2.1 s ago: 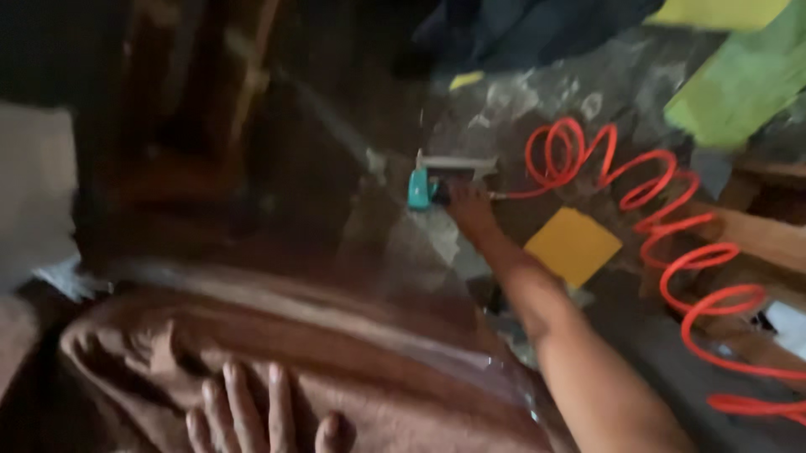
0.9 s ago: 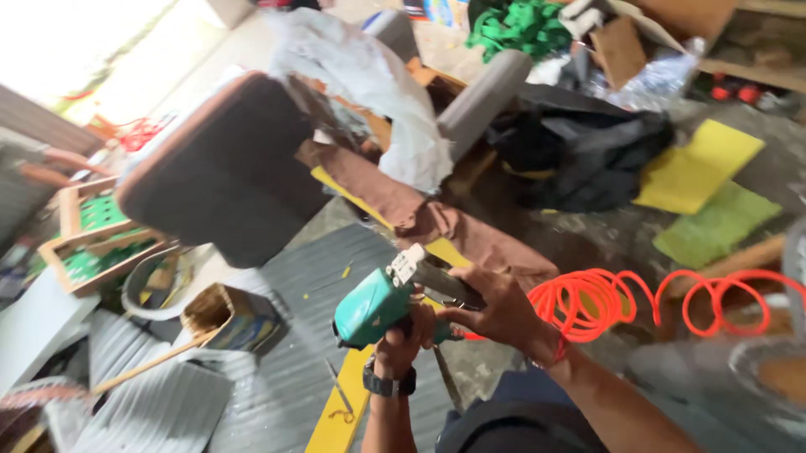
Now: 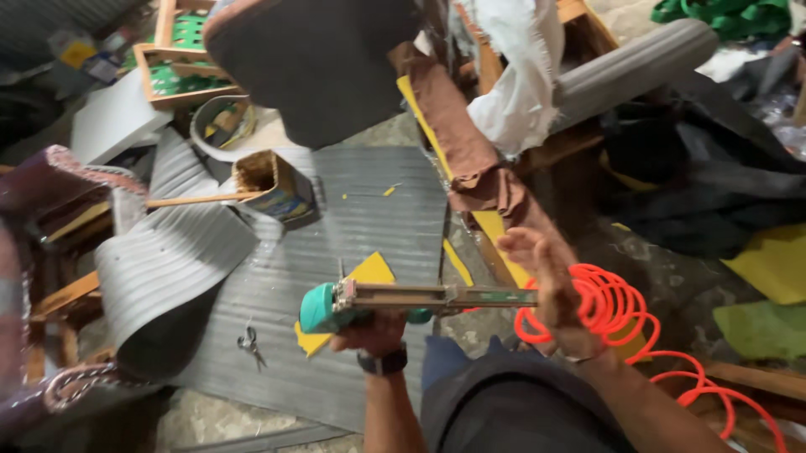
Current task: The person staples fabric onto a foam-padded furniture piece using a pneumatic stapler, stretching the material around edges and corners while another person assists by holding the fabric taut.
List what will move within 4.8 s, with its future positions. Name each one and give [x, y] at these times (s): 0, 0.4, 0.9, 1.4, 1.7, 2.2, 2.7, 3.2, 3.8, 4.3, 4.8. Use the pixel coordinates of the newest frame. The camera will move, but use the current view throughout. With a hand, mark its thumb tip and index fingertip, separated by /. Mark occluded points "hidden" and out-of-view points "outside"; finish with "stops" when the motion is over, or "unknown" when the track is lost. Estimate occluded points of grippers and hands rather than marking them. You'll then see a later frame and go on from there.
teal pneumatic stapler: [359, 306] [346, 238] [383, 202] [374, 201] [375, 165] [392, 136] [423, 141] [411, 125] [409, 128] [422, 148] [429, 161]
orange coiled air hose: [607, 312] [583, 254] [505, 224] [462, 203] [450, 156] [430, 116] [456, 127] [455, 115] [473, 125] [479, 175] [492, 175]
brown upholstery fabric: [479, 182] [479, 182] [460, 140] [459, 122] [447, 120] [441, 128] [447, 153] [453, 137] [459, 152] [462, 158] [463, 175]
left hand: [331, 347]/[366, 307] [334, 240]/[357, 232] [385, 197]/[389, 204] [374, 197]/[376, 202] [375, 162]/[377, 170] [394, 137]/[384, 145] [417, 144]/[414, 142] [408, 129]/[405, 122] [412, 132]/[408, 127] [420, 154]/[414, 149] [425, 166]/[424, 160]
right hand: [544, 245]/[511, 239] [449, 190]/[436, 182] [438, 153]/[448, 141] [448, 132]/[450, 126] [433, 138]/[434, 132] [427, 151]/[425, 141] [422, 175]/[424, 171] [424, 154]/[425, 145] [435, 175]/[452, 153] [437, 181]/[445, 159] [427, 198]/[436, 181]

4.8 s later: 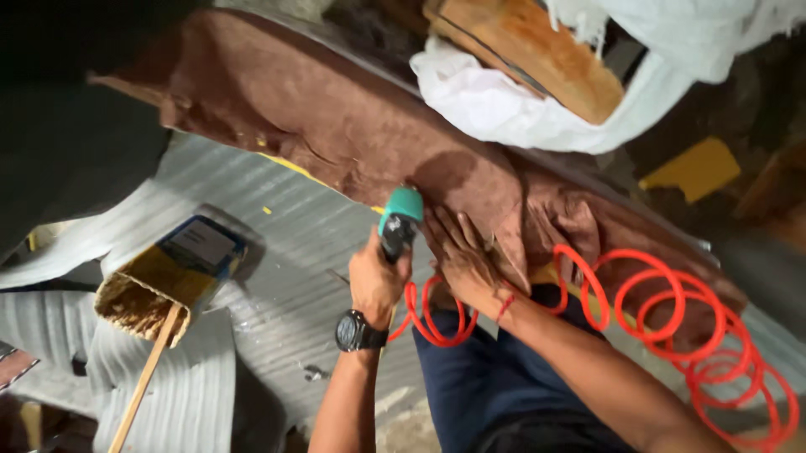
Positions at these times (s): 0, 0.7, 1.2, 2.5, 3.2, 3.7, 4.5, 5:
teal pneumatic stapler: [401, 220] [443, 213] [362, 279] [447, 250] [343, 287] [375, 323] [360, 326] [278, 282]
orange coiled air hose: [611, 296] [637, 271] [564, 315] [587, 288] [586, 284] [544, 297] [486, 340] [398, 326]
brown upholstery fabric: [466, 189] [467, 163] [460, 192] [432, 156] [467, 185] [465, 195] [474, 149] [393, 143]
left hand: [407, 242]/[390, 223] [445, 252]/[427, 232] [388, 289]/[374, 292] [454, 281]/[433, 260] [372, 295]/[364, 302] [395, 328]/[391, 338] [372, 329]/[366, 328] [291, 293]/[291, 294]
right hand: [433, 260]/[425, 220] [446, 262]/[447, 244] [504, 252]/[467, 248] [429, 213]/[418, 210] [444, 254]/[433, 240] [460, 271]/[437, 253] [441, 247]/[444, 241] [387, 126]/[368, 80]

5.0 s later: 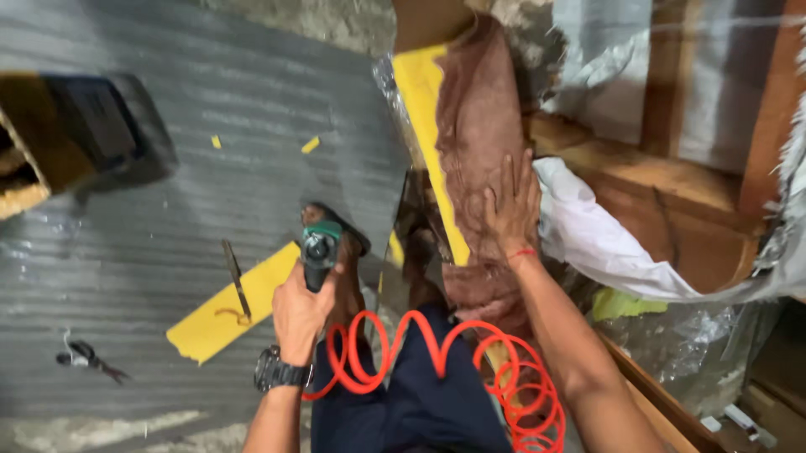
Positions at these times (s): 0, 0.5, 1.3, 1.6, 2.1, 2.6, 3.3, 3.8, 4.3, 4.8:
teal pneumatic stapler: [320, 249] [282, 194] [412, 119] [418, 111] [336, 137] [396, 117] [338, 84] [330, 114] [392, 122] [415, 143]
orange coiled air hose: [447, 352] [422, 298] [493, 218] [503, 228] [488, 239] [488, 212] [461, 232] [495, 256] [538, 233] [528, 263]
brown upholstery fabric: [485, 208] [478, 187] [479, 149] [488, 157] [488, 168] [483, 138] [479, 131] [486, 171] [491, 191] [510, 197]
left hand: [338, 268]/[316, 267] [306, 205]/[277, 208] [406, 146]/[394, 105] [411, 142]/[391, 110] [351, 159]/[331, 153] [379, 147]/[368, 104] [377, 104]/[353, 93] [364, 130]/[343, 131] [382, 145]/[379, 111] [396, 170]/[388, 135]
right hand: [487, 193]/[509, 161] [478, 179]/[502, 146] [414, 75]/[401, 64] [408, 68]/[402, 66] [424, 95]/[417, 78] [437, 149]/[432, 128] [409, 134]/[402, 113] [431, 123]/[435, 133] [422, 146]/[422, 149] [431, 149]/[432, 139]

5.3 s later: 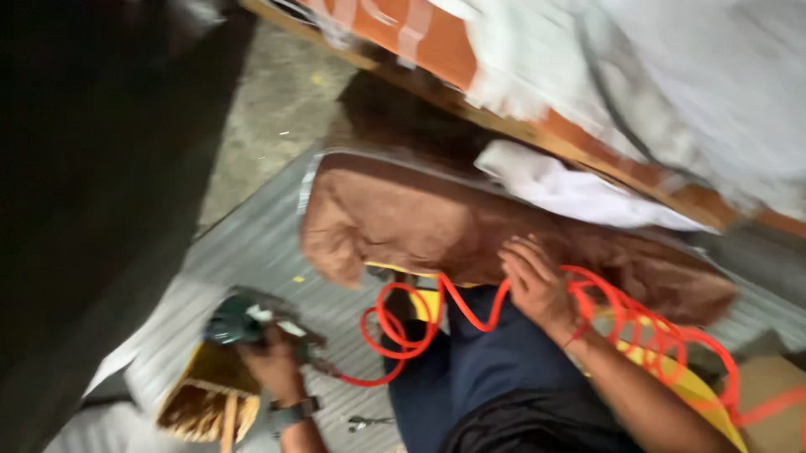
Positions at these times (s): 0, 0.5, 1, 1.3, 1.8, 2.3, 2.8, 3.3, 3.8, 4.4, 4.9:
teal pneumatic stapler: [249, 325] [359, 299] [449, 301] [475, 302] [473, 349] [518, 333] [550, 322] [530, 313] [510, 299] [476, 283] [484, 338]
orange coiled air hose: [542, 302] [597, 308] [653, 361] [670, 344] [642, 336] [667, 329] [710, 350] [706, 384] [697, 388] [684, 377] [673, 382]
brown upholstery fabric: [504, 233] [515, 244] [543, 251] [543, 251] [567, 257] [547, 254] [569, 272] [576, 296] [570, 283] [557, 263] [551, 269]
left hand: [270, 315]/[259, 312] [375, 296]/[379, 302] [486, 319]/[475, 319] [511, 313]/[496, 312] [499, 357]/[482, 353] [546, 344]/[525, 341] [579, 335]/[548, 331] [586, 317]/[539, 340] [542, 317]/[507, 333] [516, 297]/[474, 313] [516, 350]/[486, 360]
right hand: [495, 258]/[499, 238] [466, 262]/[522, 217] [581, 344]/[586, 323] [606, 316]/[607, 307] [622, 286]/[620, 282] [563, 271]/[568, 269] [600, 275]/[591, 275] [609, 316]/[602, 314] [624, 311]/[633, 290] [589, 310]/[576, 308] [581, 281]/[577, 281]

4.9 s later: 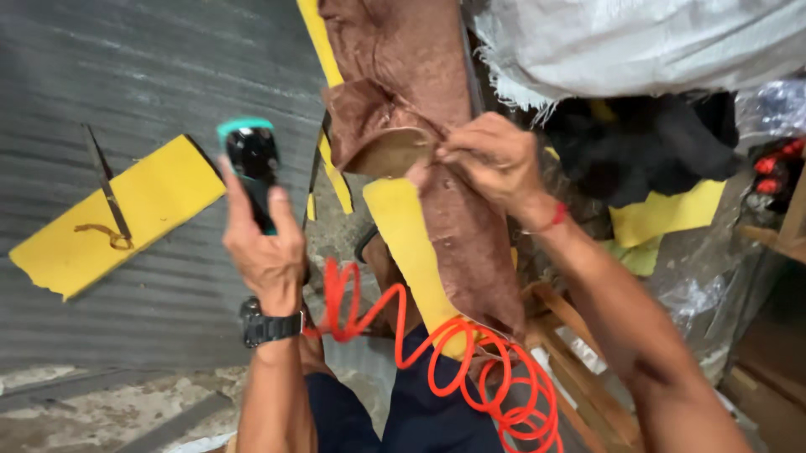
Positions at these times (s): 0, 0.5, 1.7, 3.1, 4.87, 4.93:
teal pneumatic stapler: [251, 159] outside outside outside [293, 154] [332, 272]
orange coiled air hose: [447, 352] [502, 338] [458, 357] [458, 357] [480, 430] [479, 427]
brown upholstery fabric: [422, 132] [452, 152] [438, 174] [451, 203] [413, 160] [413, 155]
left hand: [282, 190]/[227, 155] [390, 55]/outside [478, 208]/[477, 197] [441, 219]/[424, 224] [319, 215]/[309, 188] [341, 310]/[341, 273]
right hand: [446, 160]/[445, 152] [457, 256]/[481, 233] [460, 253]/[468, 239] [494, 364]/[487, 355] [413, 307]/[408, 276] [411, 309]/[405, 280]

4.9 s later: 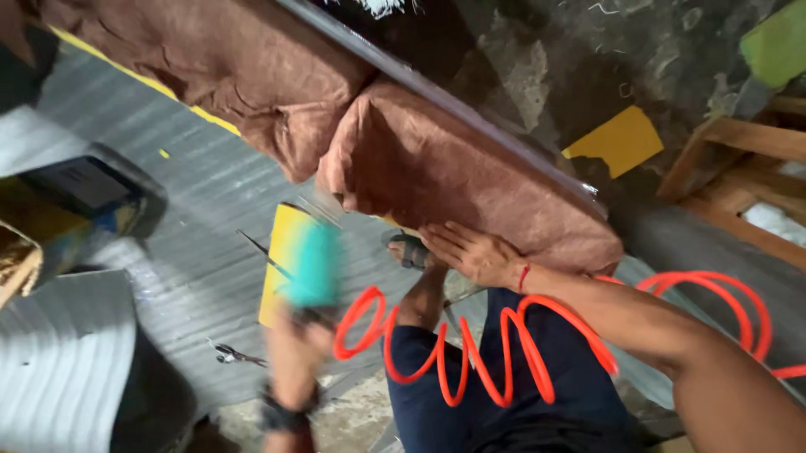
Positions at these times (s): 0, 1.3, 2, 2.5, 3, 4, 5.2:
teal pneumatic stapler: [311, 271] [364, 254] [378, 245] [379, 210] [348, 195] [381, 259] [369, 230]
orange coiled air hose: [504, 352] [516, 347] [496, 297] [499, 283] [481, 270] [516, 287] [614, 344]
brown upholstery fabric: [365, 126] [354, 127] [370, 159] [338, 118] [348, 124] [370, 129] [370, 129]
left hand: [325, 297]/[314, 269] [385, 248]/[365, 241] [377, 270]/[364, 242] [385, 235]/[360, 214] [355, 217]/[341, 207] [393, 277]/[365, 252] [406, 238]/[393, 241]
right hand: [453, 258]/[426, 235] [446, 268]/[436, 255] [326, 170]/[284, 190] [307, 168]/[303, 162] [311, 170]/[294, 157] [476, 176]/[474, 129] [645, 362]/[656, 359]

